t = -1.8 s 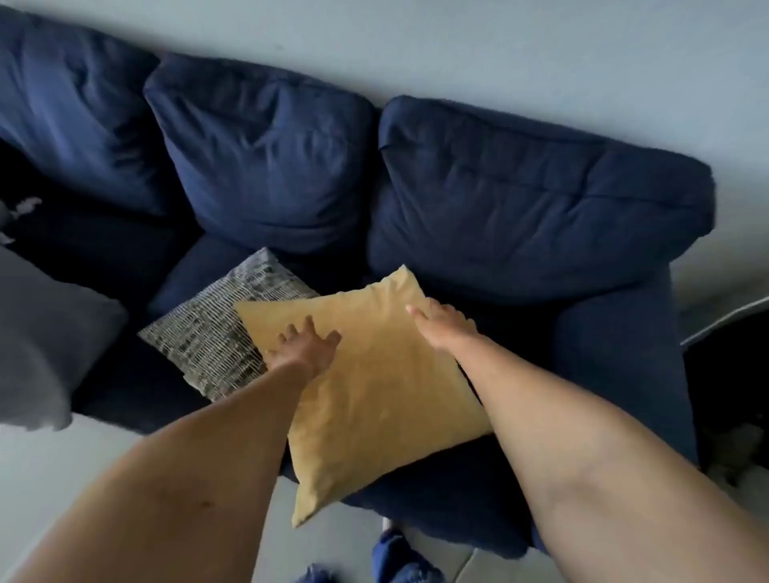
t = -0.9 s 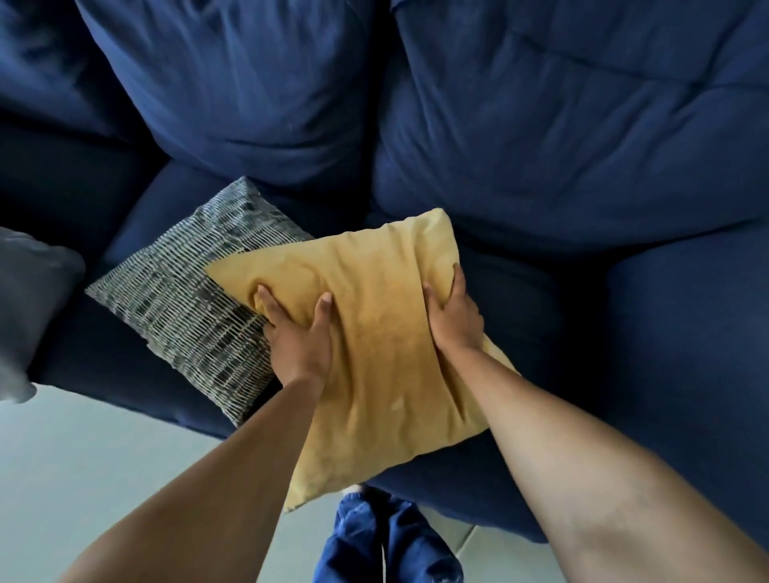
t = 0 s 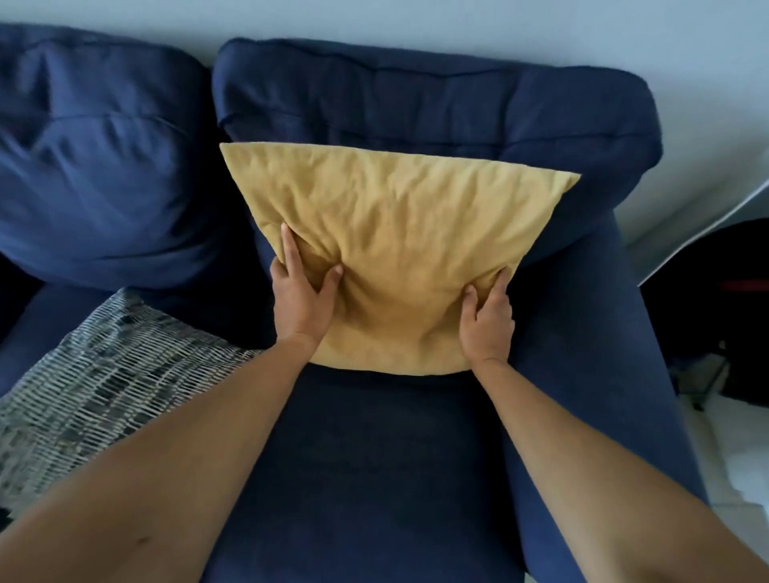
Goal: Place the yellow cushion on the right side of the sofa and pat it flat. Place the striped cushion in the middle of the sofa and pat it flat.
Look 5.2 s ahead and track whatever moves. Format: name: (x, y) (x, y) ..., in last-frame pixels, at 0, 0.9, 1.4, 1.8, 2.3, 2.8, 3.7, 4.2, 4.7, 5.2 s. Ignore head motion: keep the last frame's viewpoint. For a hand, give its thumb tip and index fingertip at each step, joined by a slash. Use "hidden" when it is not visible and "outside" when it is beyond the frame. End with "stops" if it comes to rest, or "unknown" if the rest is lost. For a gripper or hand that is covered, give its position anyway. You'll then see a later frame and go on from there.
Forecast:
yellow cushion: (396, 255) (281, 304) stops
black and white striped cushion: (108, 385) (108, 385) (92, 431) (71, 403) (55, 263) (32, 258) (26, 244) (4, 241) outside outside
left hand: (340, 262)/(278, 224) (85, 304)/(68, 272) (61, 355)/(48, 330) (41, 337)/(24, 311) outside outside outside outside outside (5, 231)/outside
right hand: (470, 286)/(509, 266) (209, 312)/(224, 291) (180, 380)/(236, 385) (140, 357)/(192, 340) (111, 267)/(150, 234) (116, 200)/(168, 189) (43, 224)/(37, 186) (95, 218)/(138, 203) (85, 205)/(118, 185) (93, 225)/(109, 193)

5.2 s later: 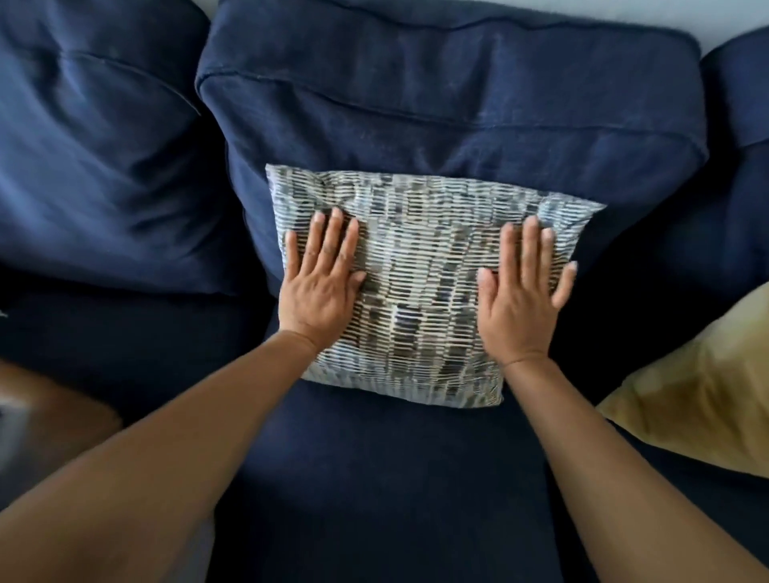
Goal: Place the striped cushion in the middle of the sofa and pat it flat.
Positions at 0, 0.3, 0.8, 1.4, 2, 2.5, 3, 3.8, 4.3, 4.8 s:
left hand: (358, 267)/(348, 223) (355, 265)/(340, 222) (391, 312)/(373, 268) (383, 332)/(357, 287) (385, 291)/(364, 236) (365, 224)/(346, 171) (319, 205)/(317, 195) (376, 254)/(367, 201) (336, 233)/(305, 183) (390, 255)/(379, 208)
right hand: (487, 269)/(515, 229) (383, 319)/(392, 272) (430, 313)/(456, 269) (433, 335)/(458, 291) (430, 307)/(454, 251) (473, 226)/(509, 173) (517, 226)/(529, 207) (442, 264)/(448, 206) (507, 250)/(532, 204) (532, 254)/(550, 213)

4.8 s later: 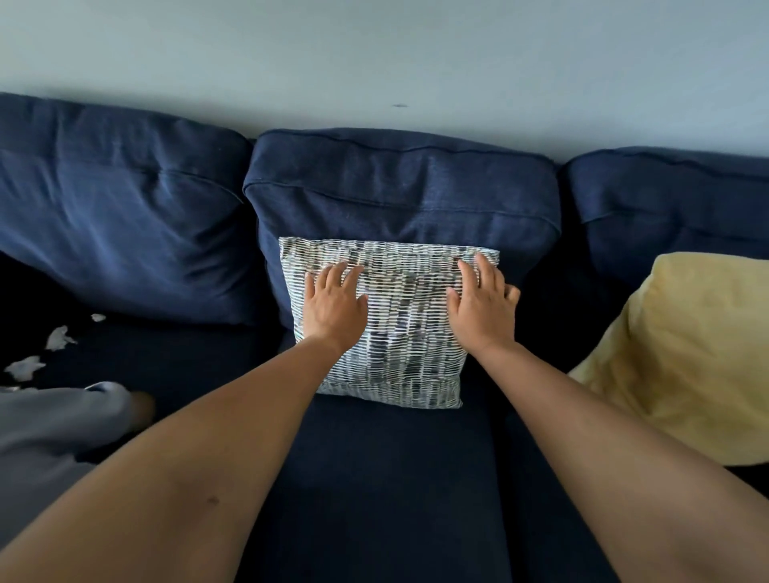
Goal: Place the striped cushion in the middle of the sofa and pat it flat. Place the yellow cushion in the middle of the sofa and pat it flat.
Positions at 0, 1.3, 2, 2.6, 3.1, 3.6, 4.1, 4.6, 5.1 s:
yellow cushion: (691, 355) (691, 355) (679, 355) (709, 345) (767, 362) outside stops
left hand: (363, 292)/(356, 262) (661, 343)/(656, 323) (711, 277)/(640, 266) (686, 265)/(643, 269) (690, 259)/(672, 270) outside/(755, 255) (715, 301)/(691, 263) (703, 301)/(683, 263) outside/(757, 306)
right hand: (452, 290)/(465, 264) outside outside outside outside outside outside (721, 351)/(734, 309) outside

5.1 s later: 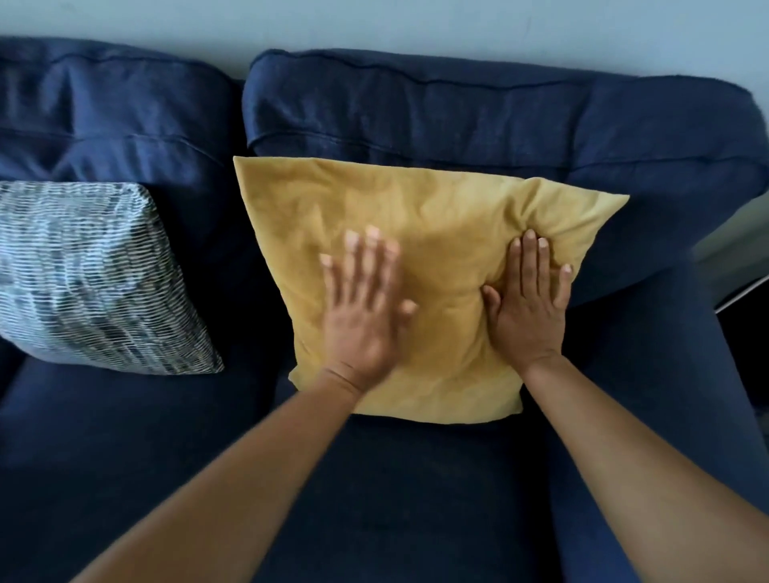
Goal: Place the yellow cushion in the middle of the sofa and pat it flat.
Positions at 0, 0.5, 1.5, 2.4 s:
left hand: (407, 291)/(387, 239) (408, 299)/(401, 255) (296, 222)/(271, 177) (389, 291)/(381, 227)
right hand: (490, 284)/(524, 244) (515, 285)/(567, 255) (512, 243)/(528, 201) (457, 297)/(472, 239)

